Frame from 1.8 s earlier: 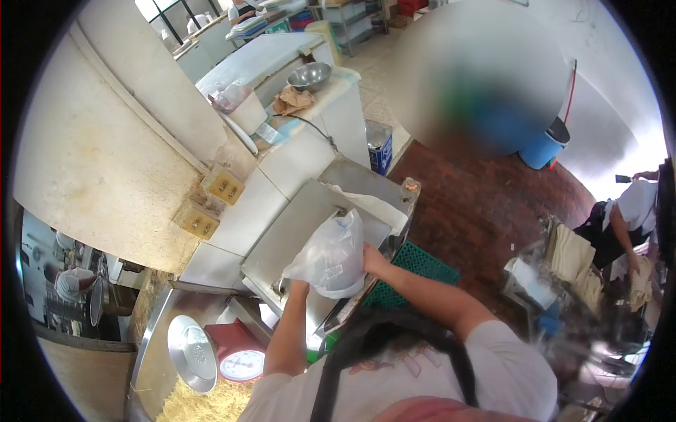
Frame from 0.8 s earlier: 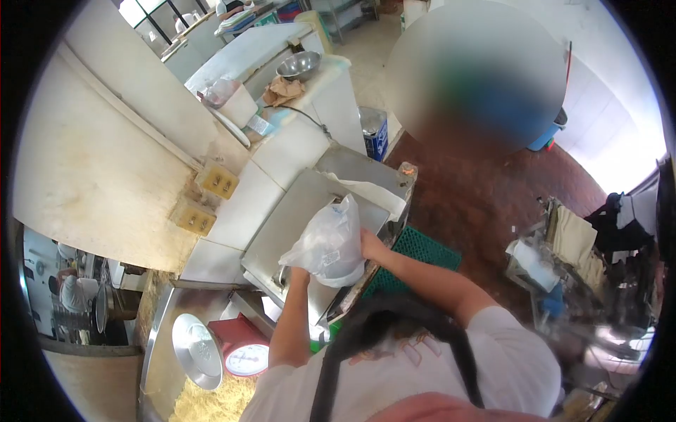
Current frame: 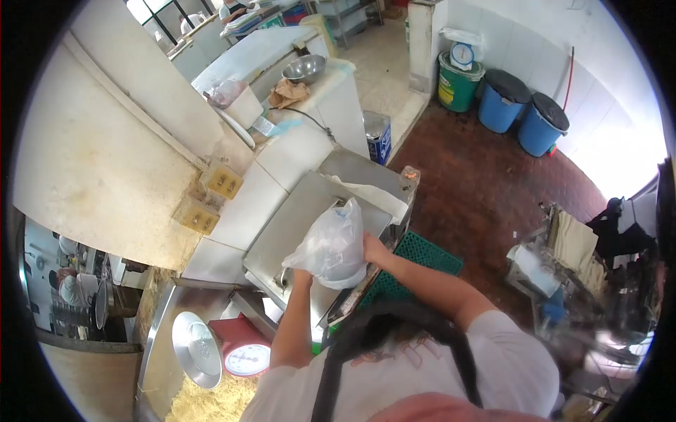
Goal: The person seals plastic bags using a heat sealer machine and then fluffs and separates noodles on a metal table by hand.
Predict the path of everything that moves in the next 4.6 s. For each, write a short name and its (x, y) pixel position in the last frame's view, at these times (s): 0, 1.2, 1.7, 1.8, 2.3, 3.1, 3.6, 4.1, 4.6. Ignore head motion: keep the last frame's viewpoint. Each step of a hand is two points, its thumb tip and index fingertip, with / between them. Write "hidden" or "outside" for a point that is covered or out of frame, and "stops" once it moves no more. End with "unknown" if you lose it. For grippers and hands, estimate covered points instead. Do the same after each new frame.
clear plastic bag with blue print: (330, 242) (328, 240) (328, 240) (329, 240) (331, 240) (325, 246) (323, 266) (330, 280) (327, 286)
right hand: (351, 243)/(349, 234) (351, 244)/(352, 239) (352, 245)/(350, 242) (352, 245)/(351, 241) (356, 248)/(353, 245) (348, 241)/(347, 236) (337, 241)/(333, 240) (332, 244)/(334, 240) (331, 242)/(335, 238)

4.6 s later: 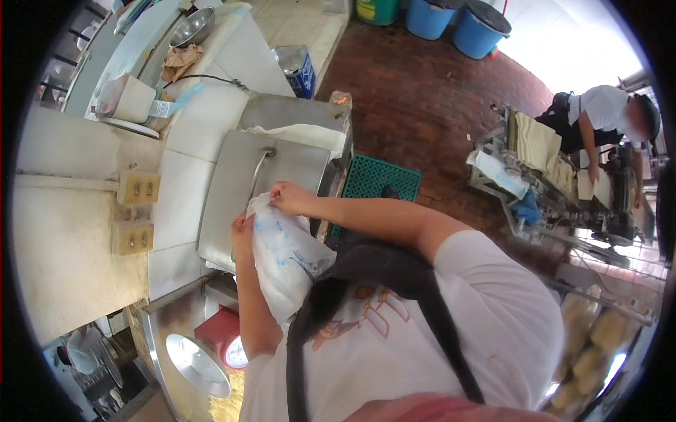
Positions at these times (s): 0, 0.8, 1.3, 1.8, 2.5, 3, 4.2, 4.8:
clear plastic bag with blue print: (283, 253) (286, 242) (254, 202) (255, 201) (254, 215) (254, 221) (244, 205) (246, 235)
left hand: (252, 215)/(255, 212) (248, 215)/(258, 208) (240, 199)/(247, 187) (235, 213)/(239, 194) (244, 221)/(253, 207) (238, 233)/(250, 220) (246, 233)/(253, 225) (275, 244)/(284, 231)
right hand: (270, 205)/(273, 199) (271, 194)/(271, 190) (293, 198)/(295, 201) (290, 186)/(287, 192) (299, 209)/(295, 206) (296, 203)/(295, 205) (282, 195)/(283, 200) (282, 204)/(281, 208)

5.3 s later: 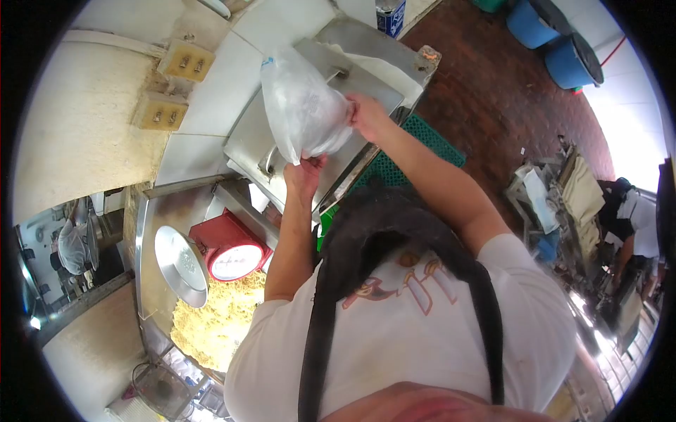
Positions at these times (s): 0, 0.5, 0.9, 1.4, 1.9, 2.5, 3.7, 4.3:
clear plastic bag with blue print: (301, 105) (301, 104) (306, 106) (307, 107) (306, 112) (305, 121) (309, 117) (300, 122)
white bundle of plastic bags: (319, 122) (319, 122) (319, 122) (319, 122) (319, 130) (319, 138) stops
left hand: (297, 147)/(307, 141) (287, 139)/(293, 133) (293, 128)/(295, 126) (291, 139)/(289, 134) (300, 149)/(298, 145) (306, 152)/(301, 138) (312, 164)/(311, 153) (310, 162)/(315, 157)
right hand: (349, 95)/(345, 101) (336, 95)/(337, 102) (350, 125)/(352, 121) (356, 124)/(355, 110) (333, 149)/(330, 100) (335, 158)/(331, 110) (340, 151)/(339, 125) (349, 140)/(357, 126)

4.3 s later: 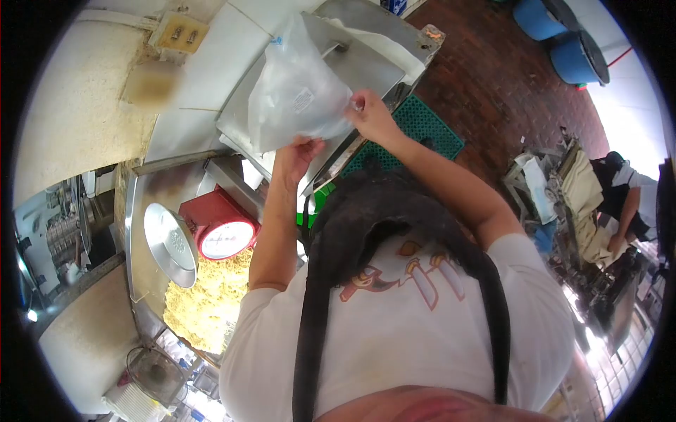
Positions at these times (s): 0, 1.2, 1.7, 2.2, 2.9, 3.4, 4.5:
clear plastic bag with blue print: (295, 93) (292, 80) (287, 83) (290, 91) (229, 105) (271, 271) (335, 177)
white bundle of plastic bags: (316, 108) (310, 93) (304, 100) (305, 106) (293, 109) (282, 123) (270, 134)
left hand: (305, 135)/(310, 130) (298, 124)/(296, 118) (319, 120)/(310, 117) (275, 129)/(259, 109) (157, 147)/(160, 145) (233, 265)/(217, 247) (310, 153)/(268, 138)
right hand: (346, 112)/(355, 99) (336, 94)/(338, 64) (325, 112)/(316, 74) (353, 104)/(340, 80) (335, 106)/(318, 67) (299, 103)/(285, 55) (281, 159)/(264, 104)

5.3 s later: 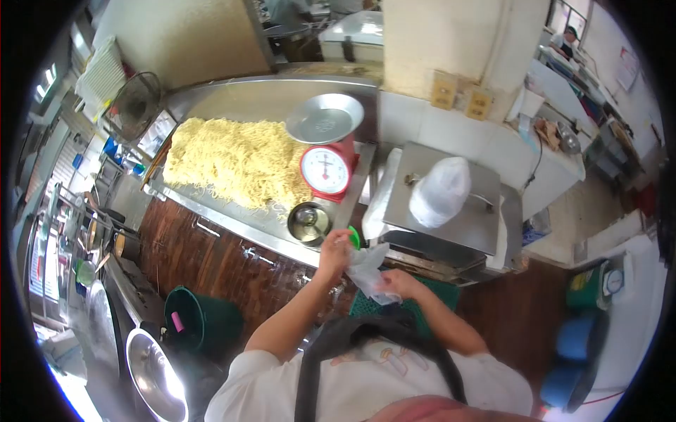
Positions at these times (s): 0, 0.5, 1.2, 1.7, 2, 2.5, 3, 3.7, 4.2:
clear plastic bag with blue print: (368, 271) (239, 273) (182, 251) (154, 253) (141, 239) (142, 214) (140, 196) (140, 180) (150, 184)
pile of yellow noodles: (238, 160) (238, 160) (238, 160) (238, 160) (238, 160) (224, 156) (226, 160) (216, 162) (232, 162)
left hand: (346, 235)/(350, 232) (238, 306)/(227, 283) (173, 269)/(167, 249) (142, 252)/(143, 252) (133, 234)/(135, 234) (137, 211)/(138, 210) (137, 194)/(138, 193) (143, 176)/(144, 175) (155, 170)/(156, 171)
right hand: (377, 291)/(376, 282) (239, 276)/(238, 264) (182, 255)/(184, 252) (167, 251)/(169, 251) (160, 217)/(163, 214) (158, 170)/(162, 158) (163, 155)/(166, 148) (151, 169)/(152, 163) (151, 202)/(151, 196)

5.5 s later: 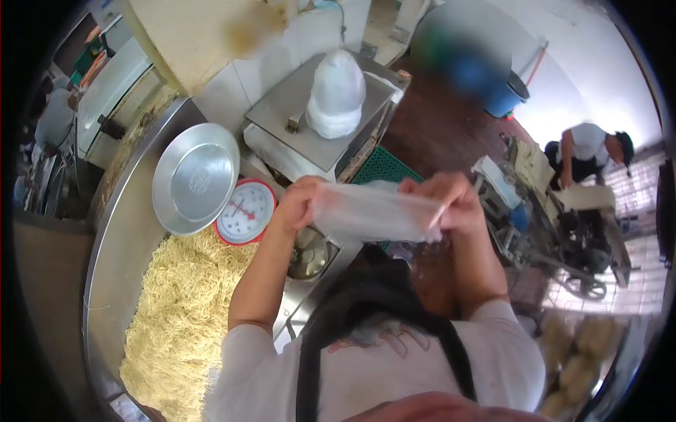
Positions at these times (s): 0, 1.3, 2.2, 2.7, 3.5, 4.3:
clear plastic bag with blue print: (375, 212) (315, 97) (326, 81) (329, 91) (372, 29) (342, 31)
white bundle of plastic bags: (336, 95) (336, 95) (344, 88) (341, 94) (376, 40) (347, 40)
left hand: (317, 189)/(330, 190) (298, 96)/(299, 95) (343, 104)/(330, 96) (352, 113)/(339, 108) (342, 149)/(327, 130) (342, 147)/(326, 129)
right hand: (449, 223)/(430, 226) (348, 84)/(344, 87) (353, 76)/(347, 49) (355, 74)/(348, 57) (373, 12)/(377, 7) (338, 17)/(342, 11)

